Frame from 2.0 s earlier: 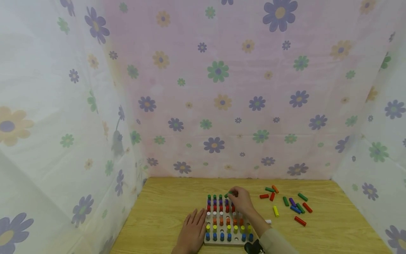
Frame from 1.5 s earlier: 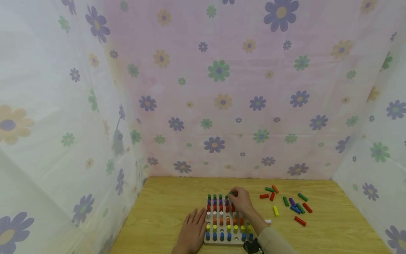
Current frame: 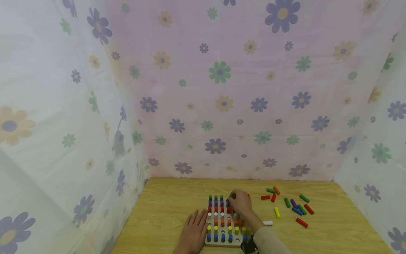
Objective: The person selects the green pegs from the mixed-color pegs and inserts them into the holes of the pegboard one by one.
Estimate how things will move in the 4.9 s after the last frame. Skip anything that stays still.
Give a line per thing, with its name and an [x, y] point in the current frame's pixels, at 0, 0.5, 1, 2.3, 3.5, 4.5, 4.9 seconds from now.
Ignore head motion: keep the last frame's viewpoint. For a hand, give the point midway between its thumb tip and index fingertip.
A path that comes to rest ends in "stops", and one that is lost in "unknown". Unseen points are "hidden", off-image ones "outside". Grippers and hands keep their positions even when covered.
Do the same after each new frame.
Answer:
right hand: [224, 197] [224, 198] [224, 197] [223, 197] [232, 199] [264, 206] [280, 206]

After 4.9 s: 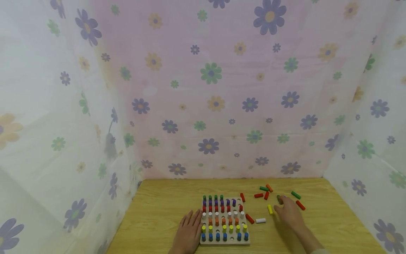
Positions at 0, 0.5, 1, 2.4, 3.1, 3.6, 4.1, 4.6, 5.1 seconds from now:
green peg: [280, 200] [280, 199] [280, 200] [279, 198] [271, 199] [264, 200] [256, 201] [249, 200] [240, 199]
right hand: [272, 203] [277, 201] [277, 201] [277, 201] [268, 201] [261, 200] [253, 201] [246, 199] [238, 198]

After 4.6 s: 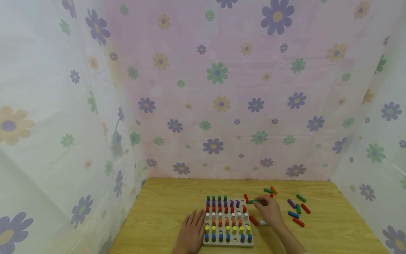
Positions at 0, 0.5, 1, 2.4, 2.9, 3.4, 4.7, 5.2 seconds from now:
green peg: [252, 202] [244, 201] [239, 198] [235, 195] [235, 196] [234, 197] stops
right hand: [250, 200] [242, 199] [236, 197] [228, 197] [228, 197] [228, 197] [239, 201] [261, 207]

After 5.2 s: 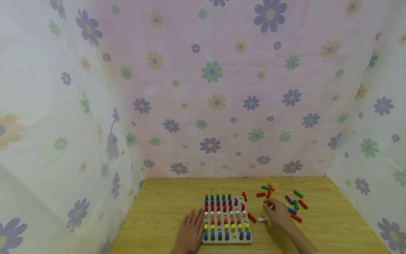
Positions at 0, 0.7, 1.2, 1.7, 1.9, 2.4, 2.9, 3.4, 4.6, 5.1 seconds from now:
green peg: [296, 205] [296, 205] [296, 204] [296, 203] [296, 203] [296, 204] [294, 203] [294, 204] [294, 203] [286, 202]
purple peg: [289, 200] [289, 200] [289, 200] [289, 200] [289, 200] [289, 200] [288, 200] [286, 201] [280, 203] [278, 204]
red peg: [296, 218] [296, 218] [296, 218] [296, 218] [296, 218] [296, 218] [293, 217] [294, 220] [292, 228] [293, 227]
right hand: [259, 204] [293, 205] [294, 206] [293, 207] [292, 207] [292, 207] [292, 208] [293, 208] [292, 206] [284, 205]

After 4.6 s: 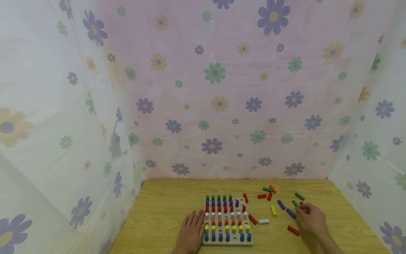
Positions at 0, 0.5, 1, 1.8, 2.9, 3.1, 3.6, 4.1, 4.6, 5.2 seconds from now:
green peg: [295, 205] [287, 203] [279, 203] [267, 203] [247, 202] [245, 201] [239, 197] stops
right hand: [293, 208] [285, 207] [277, 206] [264, 203] [244, 201] [242, 199] [236, 195] [235, 196] [234, 197] [231, 197]

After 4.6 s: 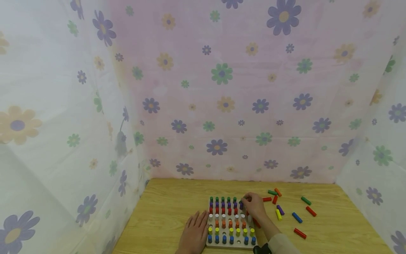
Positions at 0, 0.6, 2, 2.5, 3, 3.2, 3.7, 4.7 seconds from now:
right hand: [238, 199] [236, 199] [269, 200] [274, 195] [271, 193] [271, 193] [267, 195] [268, 196]

